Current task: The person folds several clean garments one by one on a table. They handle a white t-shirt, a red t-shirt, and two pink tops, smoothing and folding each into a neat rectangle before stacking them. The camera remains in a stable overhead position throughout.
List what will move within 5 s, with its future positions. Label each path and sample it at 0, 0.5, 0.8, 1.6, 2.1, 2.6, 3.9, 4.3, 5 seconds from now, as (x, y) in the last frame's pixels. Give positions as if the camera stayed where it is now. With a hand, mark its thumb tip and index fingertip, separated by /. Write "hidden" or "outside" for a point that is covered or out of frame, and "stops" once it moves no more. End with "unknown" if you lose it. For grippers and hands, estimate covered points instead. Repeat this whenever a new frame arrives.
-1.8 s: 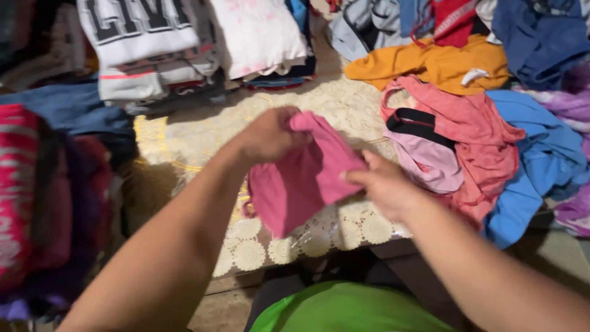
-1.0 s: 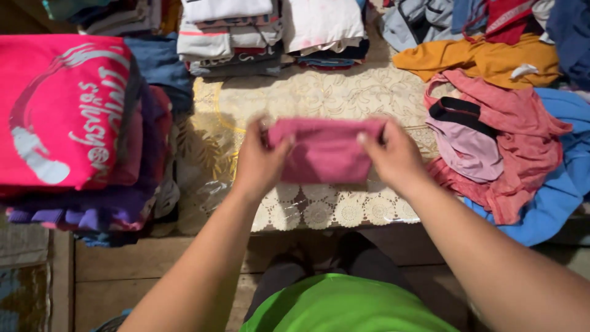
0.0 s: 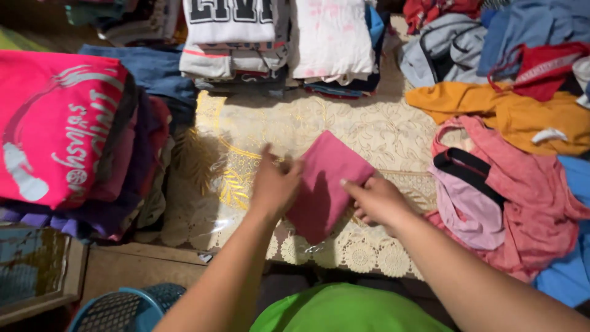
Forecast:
rose pink top: (324, 184) (304, 194) (269, 158) outside outside (309, 5) stops
coral tank top: (525, 194) (525, 194) (525, 194) (525, 194) (525, 194) (467, 178) (296, 161) (321, 169) (304, 163)
light pink underwear with black waistband: (467, 201) (467, 201) (467, 201) (467, 201) (467, 201) (455, 181) (528, 75) stops
left hand: (300, 161)/(269, 149) (287, 158)/(300, 161) (256, 137)/(279, 142) (317, 18)/outside (333, 46)/(325, 18) (408, 164)/(413, 147) (265, 181)/(270, 191) (292, 180)/(306, 169) (233, 124)/(266, 132)
right hand: (344, 185)/(353, 197) (319, 162)/(317, 160) (303, 161)/(301, 149) (328, 43)/(333, 6) (349, 104)/(365, 71) (488, 155)/(488, 151) (489, 106)/(484, 101) (324, 199)/(314, 178) (335, 161)/(360, 139)

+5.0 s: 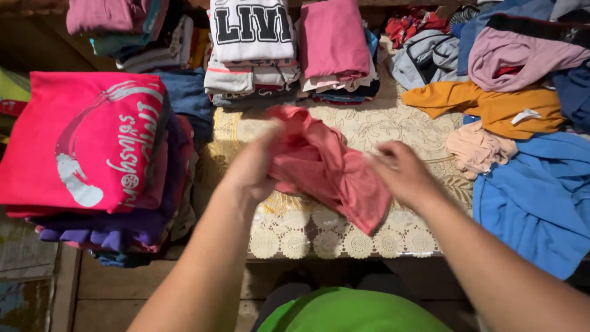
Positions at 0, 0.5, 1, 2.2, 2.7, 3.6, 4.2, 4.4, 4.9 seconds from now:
coral tank top: (327, 171) (312, 184) (305, 224) (341, 98) (328, 178) (359, 181) (354, 62) (352, 74) (334, 188)
left hand: (282, 126)/(308, 134) (239, 133)/(231, 122) (298, 135)/(320, 133) (117, 51)/(231, 46) (203, 128)/(259, 127) (361, 126)/(360, 143) (191, 9)/outside (170, 56)/(180, 53) (271, 243)/(262, 225)
right hand: (362, 162)/(379, 145) (355, 148)/(336, 142) (329, 184)/(298, 194) (477, 43)/(437, 36) (408, 140)/(388, 145) (446, 70)/(429, 91) (544, 57)/(545, 49) (549, 89)/(564, 88) (411, 237)/(422, 218)

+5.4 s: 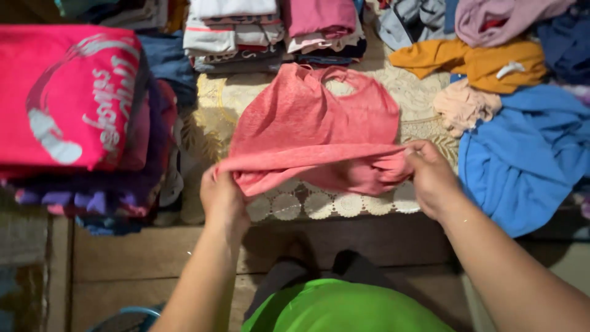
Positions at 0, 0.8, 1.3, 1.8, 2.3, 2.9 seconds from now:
coral tank top: (318, 138) outside (347, 155) (348, 183) (339, 134) (338, 140)
left hand: (230, 166)/(231, 163) outside (251, 214)/(244, 199) (243, 262)/(244, 241) (256, 127)/(237, 125) (279, 140)/(281, 134)
right hand: (407, 148)/(402, 150) outside (456, 187)/(454, 178) (458, 232)/(456, 223) (441, 115)/(439, 124) (415, 142)/(420, 135)

